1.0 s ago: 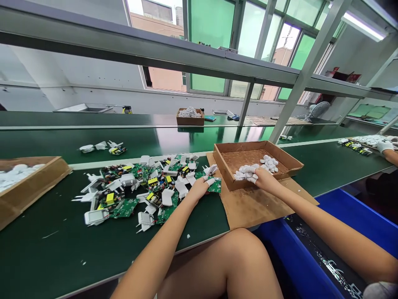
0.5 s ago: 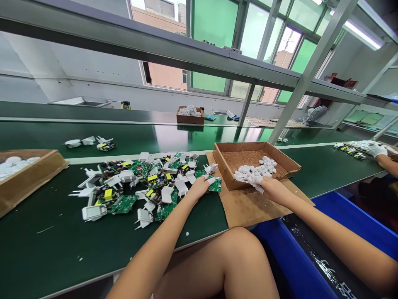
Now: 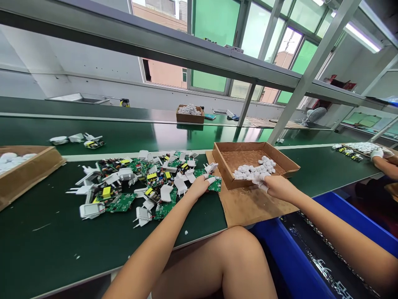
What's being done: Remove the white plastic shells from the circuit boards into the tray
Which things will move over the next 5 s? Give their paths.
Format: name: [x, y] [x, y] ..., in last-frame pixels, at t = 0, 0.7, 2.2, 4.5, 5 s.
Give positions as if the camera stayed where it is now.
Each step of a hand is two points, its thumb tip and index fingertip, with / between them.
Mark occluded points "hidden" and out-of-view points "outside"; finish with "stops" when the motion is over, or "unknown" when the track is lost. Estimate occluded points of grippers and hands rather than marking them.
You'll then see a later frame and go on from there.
green circuit board with white plug: [214, 184] [211, 177] [203, 170] [202, 175] [206, 173]
left hand: [216, 179]/[214, 180] [211, 172]/[212, 170] [208, 165]/[205, 160] [202, 160]/[202, 158] [205, 165]/[204, 158]
right hand: [261, 184]/[261, 186] [249, 179]/[247, 177] [206, 163]/[199, 161] [198, 171]/[197, 168] [207, 162]/[201, 166]

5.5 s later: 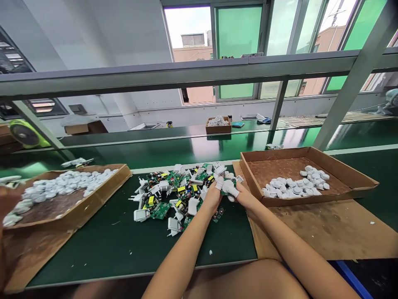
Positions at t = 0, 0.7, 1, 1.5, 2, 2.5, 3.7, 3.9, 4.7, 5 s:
left hand: [225, 176]/[229, 175] [232, 182]/[229, 178] [228, 179]/[228, 177] [226, 177]/[227, 173] [230, 184]/[227, 176] [231, 181]/[229, 177] [236, 190]/[236, 186] stops
right hand: [223, 187]/[222, 182] [227, 184]/[222, 187] [224, 185]/[222, 186] [226, 182]/[222, 187] [226, 181]/[226, 187] [228, 179]/[224, 187] [289, 182]/[283, 184] [287, 182]/[284, 185] [324, 204]/[317, 204] [312, 209]/[310, 205]

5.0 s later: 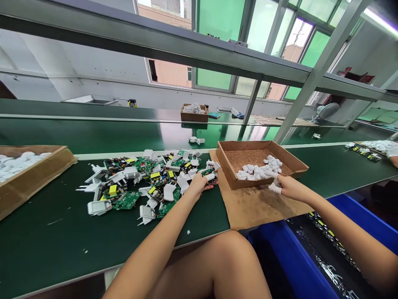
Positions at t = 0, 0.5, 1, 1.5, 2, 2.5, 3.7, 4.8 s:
green circuit board with white plug: [211, 178] [204, 166] [212, 166] [215, 163] [214, 166] [217, 162] [214, 165] [212, 167]
left hand: [215, 175]/[214, 173] [207, 171]/[203, 164] [210, 175]/[208, 164] [201, 162]/[205, 160] [202, 164]/[202, 162] [203, 162]/[205, 163] [204, 166]/[206, 163] [204, 164]/[204, 166]
right hand: [271, 186]/[270, 184] [208, 164]/[203, 160] [211, 168]/[206, 164] [203, 174]/[208, 158] [207, 174]/[208, 160] [209, 170]/[212, 157] [208, 172]/[210, 158] [206, 176]/[207, 160]

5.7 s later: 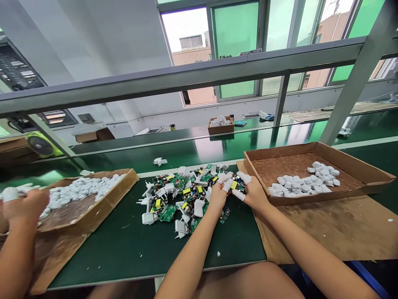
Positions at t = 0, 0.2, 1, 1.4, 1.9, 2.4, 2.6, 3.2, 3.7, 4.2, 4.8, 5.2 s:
green circuit board with white plug: [236, 184] [231, 184] [209, 173] [195, 153] stops
green circuit board with white plug: hidden hidden [220, 182] [232, 185] [250, 199] [241, 196] [234, 192] [233, 192] [235, 192] stops
left hand: [234, 180]/[233, 174] [229, 177]/[232, 173] [219, 176]/[225, 172] [231, 180]/[237, 179] [248, 193]/[244, 182] [239, 185]/[242, 189] [231, 181]/[232, 181] [230, 182]/[233, 181] [233, 182]/[234, 182] [233, 182]/[235, 184] stops
right hand: [235, 188]/[236, 172] [235, 188]/[236, 172] [230, 169]/[233, 164] [241, 174]/[241, 172] [252, 173]/[248, 176] [279, 178]/[282, 177] [285, 181]/[281, 179] [306, 177]/[298, 181] [335, 188]/[326, 192] [343, 190]/[333, 194] [332, 187]/[327, 188] [342, 192]/[327, 190]

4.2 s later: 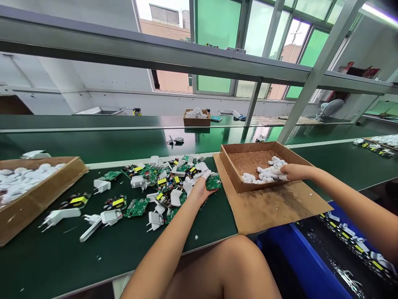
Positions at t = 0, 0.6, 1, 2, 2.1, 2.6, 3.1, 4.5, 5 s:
small white plastic shell: hidden hidden [287, 177] [217, 166] [217, 164] [220, 172] stops
right hand: [289, 175]/[283, 179] [283, 174]/[280, 175] [289, 177]/[280, 176] [216, 163]/[215, 159] [217, 163]/[216, 162] [217, 162]/[214, 167] [215, 163]/[211, 165] [216, 164]/[212, 161] [216, 164]/[212, 164]

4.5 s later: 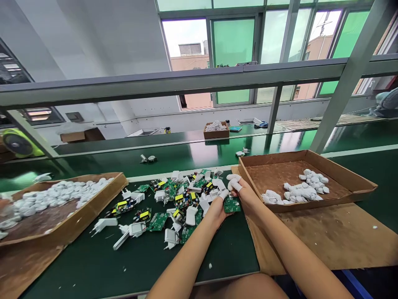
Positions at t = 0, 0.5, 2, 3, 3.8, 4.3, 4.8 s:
green circuit board with white plug: [231, 204] [232, 204] [231, 203] [222, 190] [222, 192] [224, 191] [225, 195]
small white plastic shell: [232, 188] [233, 188] [230, 183] [229, 179] hidden hidden hidden
left hand: [229, 190]/[231, 192] [228, 190]/[231, 192] [229, 189]/[231, 191] [217, 182]/[218, 178] [219, 182]/[221, 178] unknown
right hand: [230, 181]/[227, 177] [231, 181]/[227, 181] [232, 177]/[228, 178] [229, 180]/[231, 178] [219, 194]/[220, 177] [220, 192]/[220, 182] [224, 188]/[219, 182]

